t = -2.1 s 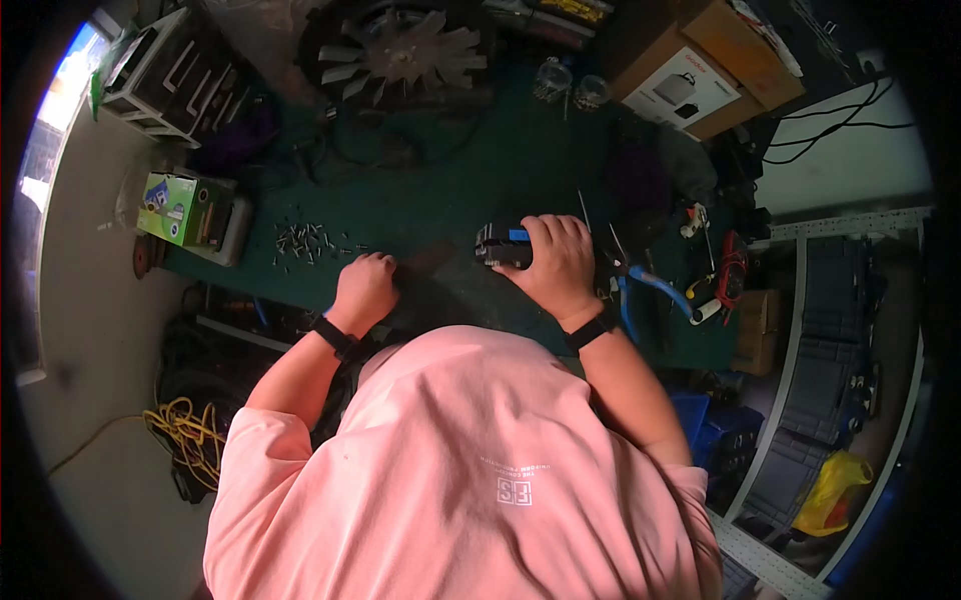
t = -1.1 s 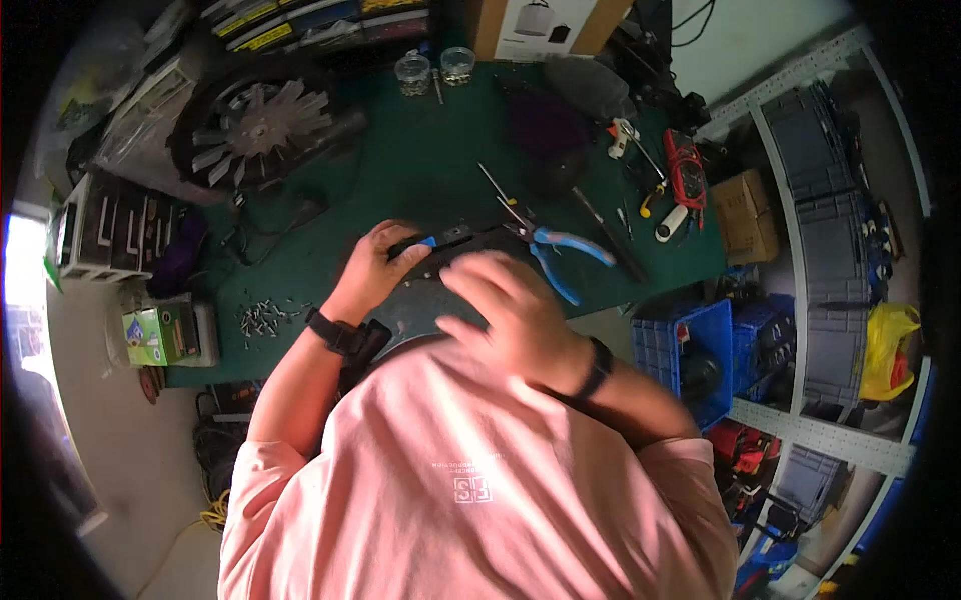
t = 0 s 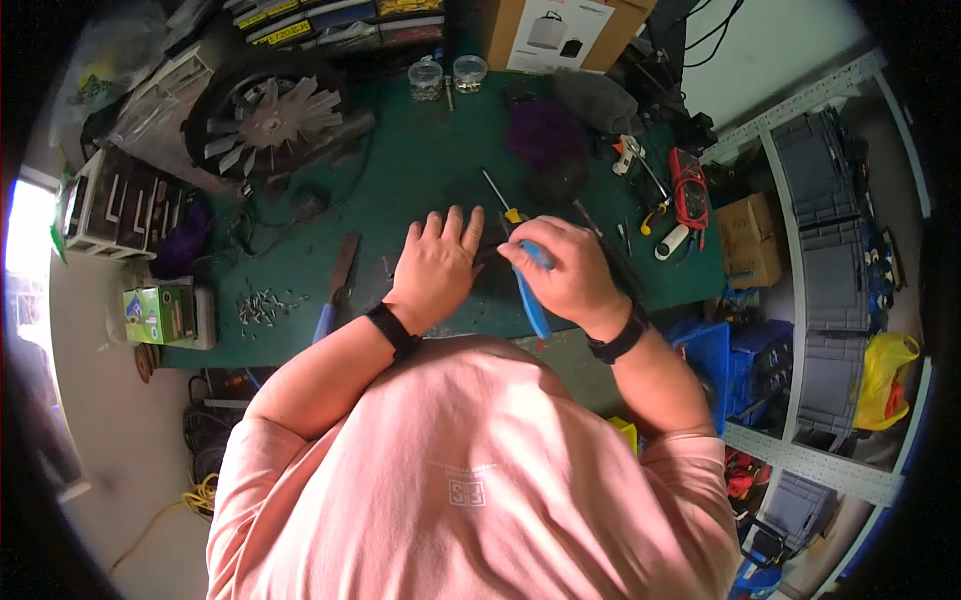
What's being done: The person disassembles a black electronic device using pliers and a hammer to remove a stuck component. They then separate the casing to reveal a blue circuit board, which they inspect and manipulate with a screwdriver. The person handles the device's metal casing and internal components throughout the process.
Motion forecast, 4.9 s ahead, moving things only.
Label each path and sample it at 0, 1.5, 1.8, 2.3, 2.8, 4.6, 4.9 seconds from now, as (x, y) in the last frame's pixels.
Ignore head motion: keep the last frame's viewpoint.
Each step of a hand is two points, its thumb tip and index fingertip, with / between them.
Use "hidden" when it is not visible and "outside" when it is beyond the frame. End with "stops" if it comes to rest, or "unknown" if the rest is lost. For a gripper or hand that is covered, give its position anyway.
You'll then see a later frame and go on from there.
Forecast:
black electronic device with blue label: (468, 252) (477, 241) (482, 240) (431, 253) (406, 245) (434, 233) (439, 230)
blue-handled needle-nose pliers: (526, 270) hidden hidden (556, 274) stops
blue-handled flat chisel: (336, 291) (336, 291) (336, 291) hidden hidden (336, 295) (287, 284)
left hand: (476, 264)/(476, 209) (463, 268)/(470, 204) (463, 265)/(467, 205) (421, 282)/(407, 230) (385, 287)/(363, 248) (335, 330)/(320, 316) (301, 323)/(296, 313)
right hand: (505, 251)/(518, 239) (558, 270)/(574, 247) (529, 281)/(540, 246) (451, 268)/(450, 223) (443, 253)/(430, 200) (484, 254)/(486, 207) (498, 243)/(509, 198)

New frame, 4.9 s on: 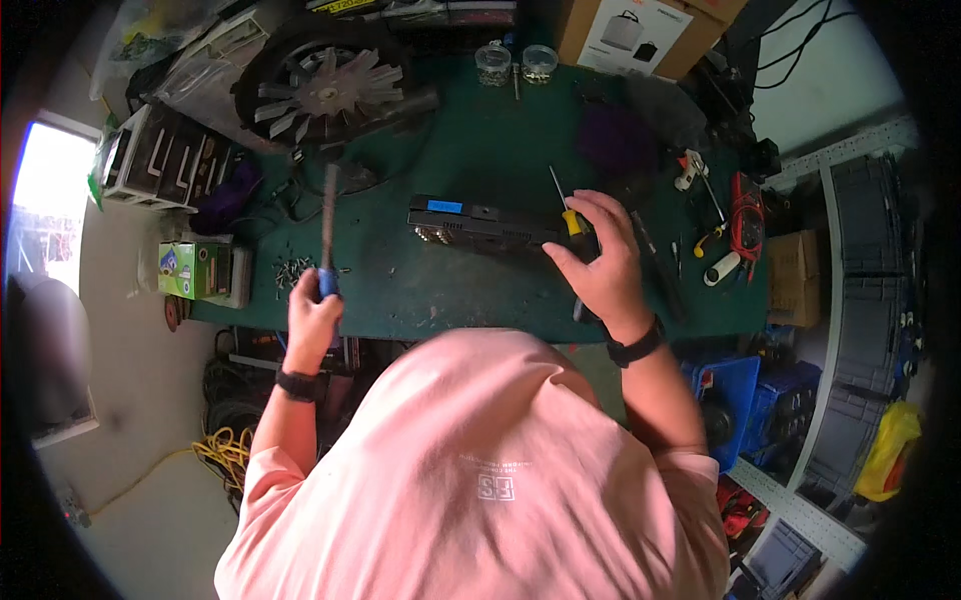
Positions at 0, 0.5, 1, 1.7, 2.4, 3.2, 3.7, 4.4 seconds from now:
black electronic device with blue label: (493, 226) (478, 237) (495, 227) (497, 225) (504, 231) (524, 244) (495, 231) (494, 230)
blue-handled flat chisel: (327, 258) (621, 176) (696, 231) (653, 200) (616, 176) (678, 189) (702, 269) (675, 253)
left hand: (338, 297)/(334, 286) (633, 221)/(644, 203) (502, 249)/(513, 216) (502, 240)/(522, 222) (503, 242)/(522, 220) (516, 244)/(545, 196) (506, 198)/(505, 145) (485, 229)/(458, 176)
right hand: (551, 246)/(569, 202) (630, 268)/(679, 222) (713, 225)/(727, 214) (658, 184)/(678, 168) (597, 159)/(626, 129) (681, 180)/(697, 169) (739, 270)/(732, 270) (692, 292)/(692, 289)

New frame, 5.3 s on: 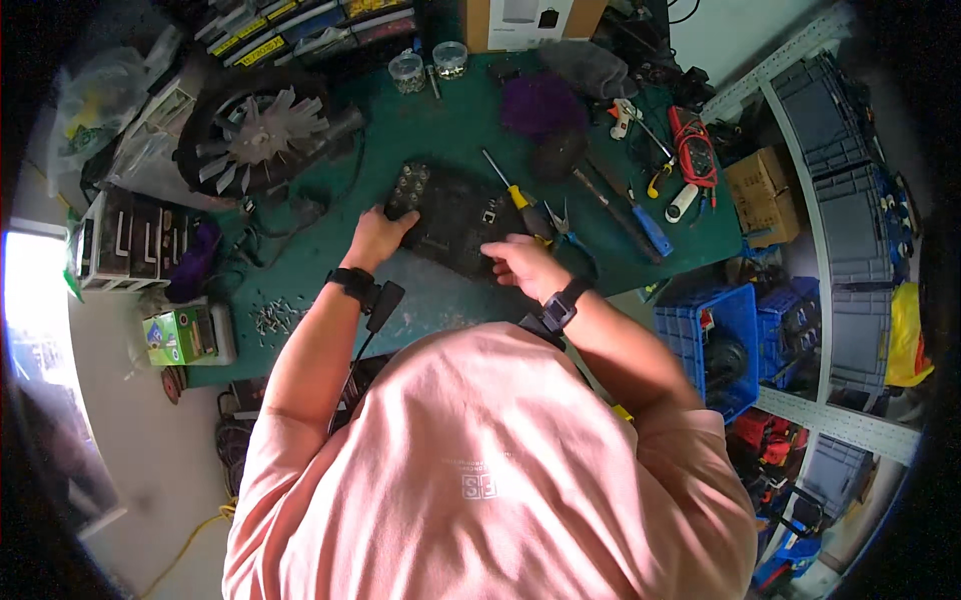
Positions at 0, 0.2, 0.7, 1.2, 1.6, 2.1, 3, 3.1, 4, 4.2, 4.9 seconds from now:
black electronic device with blue label: (453, 220) (447, 216) (436, 198) (420, 251) (428, 255) (445, 236) (453, 223) (452, 222) (443, 230) stops
left hand: (412, 216)/(387, 210) (404, 211)/(384, 214) (411, 244)/(427, 249) (353, 248)/(367, 238) (371, 253)/(374, 247) (413, 273)/(390, 231) (439, 240)/(436, 205) (438, 238)/(434, 205) (396, 221)/(399, 221) (396, 222)/(398, 219) (395, 229)/(392, 222)
right hand: (480, 247)/(488, 251) (469, 257)/(482, 254) (476, 213)/(485, 169) (471, 261)/(448, 216) (469, 265)/(462, 216) (498, 248)/(492, 212) (627, 247)/(636, 227) (619, 246)/(627, 226) (417, 261)/(404, 230) (419, 265)/(404, 233) (577, 245)/(585, 225)

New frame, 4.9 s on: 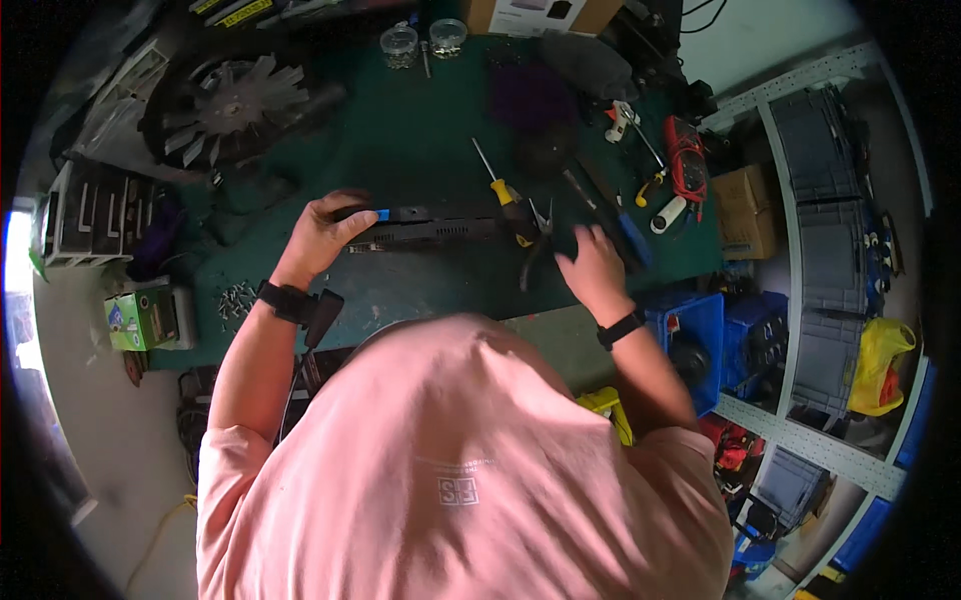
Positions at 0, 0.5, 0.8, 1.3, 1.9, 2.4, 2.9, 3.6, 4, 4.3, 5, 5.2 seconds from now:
black electronic device with blue label: (425, 228) (415, 227) (409, 228) (403, 231) (399, 233) (399, 230) (443, 226) (461, 230) stops
blue-handled needle-nose pliers: (545, 244) (612, 249) (474, 217) (431, 225) (413, 236) (412, 236) (443, 239) stops
blue-handled flat chisel: (622, 213) (622, 213) hidden hidden hidden hidden (629, 223) (640, 212) (747, 184) (604, 141) (548, 152) (546, 150)
left hand: (373, 216)/(370, 208) (379, 216)/(372, 207) (379, 217)/(372, 205) (383, 218)/(375, 203) (384, 227)/(374, 202) (379, 216)/(367, 191) (352, 207)/(346, 200) (272, 174)/(273, 163) (529, 177)/(557, 113) (571, 163)/(574, 125) (540, 177)/(520, 160) (542, 176)/(516, 162)
right hand: (561, 249)/(573, 230) (640, 250)/(641, 240) (531, 189)/(533, 173) (482, 188)/(490, 187) (438, 207)/(448, 208) (419, 187)/(426, 178) (641, 231)/(651, 214) (656, 238)/(666, 224) (778, 191)/(782, 145) (664, 126)/(642, 92) (589, 150)/(567, 118) (584, 147)/(563, 117)

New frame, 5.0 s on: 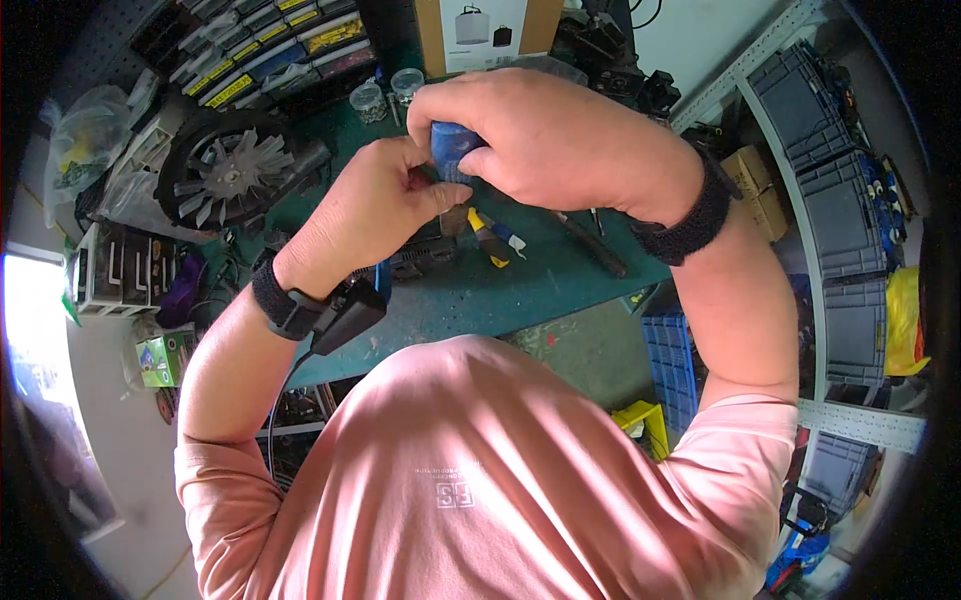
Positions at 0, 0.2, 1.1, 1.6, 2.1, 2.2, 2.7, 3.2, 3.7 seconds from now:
blue-handled flat chisel: (452, 172) (449, 172) (439, 175) (411, 168) (421, 175) (416, 174) (452, 162) (442, 155) (458, 158)
black rubber mallet: (562, 219) (562, 219) (562, 219) (562, 219) (540, 199) (535, 195) (679, 92) (544, 8) (595, 13)
left hand: (458, 196)/(444, 185) (457, 194)/(439, 187) (468, 199)/(456, 169) (464, 175)/(445, 170) (467, 176)/(453, 179) (465, 176)/(451, 177) (488, 175)/(471, 178) (485, 169)/(471, 172) (493, 171)/(479, 179)
right hand: (469, 162)/(443, 140) (462, 160)/(439, 140) (453, 170)/(429, 153) (514, 157)/(510, 104) (571, 230)/(572, 221) (572, 224)/(572, 216) (717, 205)/(720, 176) (733, 183)/(725, 134) (768, 208)/(758, 141)

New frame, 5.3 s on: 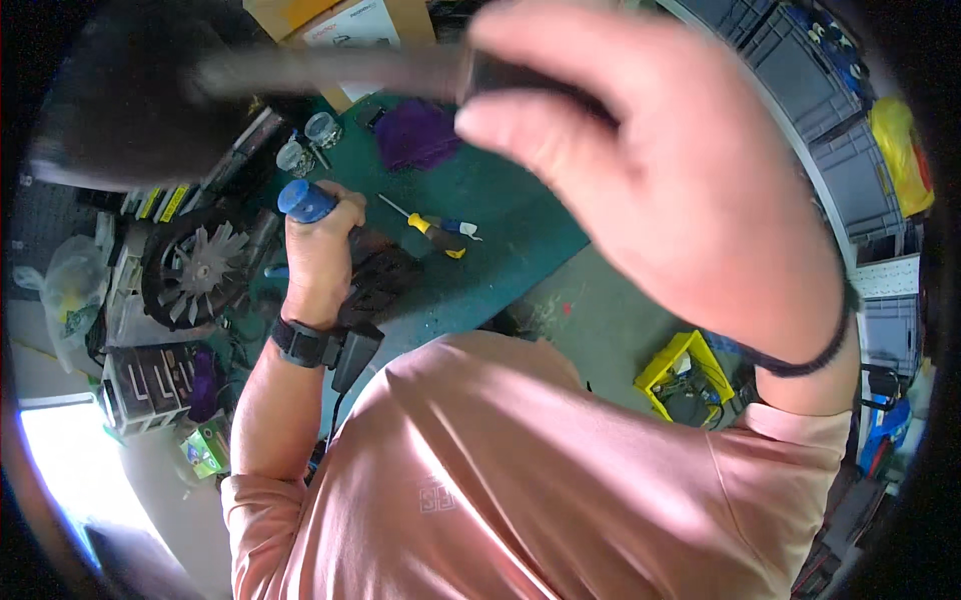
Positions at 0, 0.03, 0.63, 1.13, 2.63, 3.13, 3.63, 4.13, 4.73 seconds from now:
blue-handled needle-nose pliers: (278, 273) (278, 273) (278, 273) (278, 273) (278, 273) (278, 273) (278, 273) (278, 273) (293, 315)
blue-handled flat chisel: (318, 211) (320, 211) (323, 216) (334, 212) (322, 206) (314, 221) (327, 225) (328, 222) (400, 156)
black rubber mallet: (255, 75) (290, 121) (241, 68) (371, 160) (393, 129) (394, 127) (495, 184) (499, 168) hidden
left hand: (360, 202)/(351, 201) (360, 203)/(352, 201) (362, 203)/(356, 202) (363, 205)/(356, 203) (349, 197)/(343, 194) (342, 212)/(335, 209) (364, 220)/(360, 216) (366, 246)/(350, 219) (396, 280)/(372, 247)
right hand: (493, 148)/(513, 95) (496, 173)/(516, 129) (446, 111)/(470, 68) (504, 185)/(517, 158) (487, 188)/(507, 177) (497, 187)/(511, 173) (533, 219)/(543, 212) (322, 250)/(313, 199) (367, 121)/(386, 133)

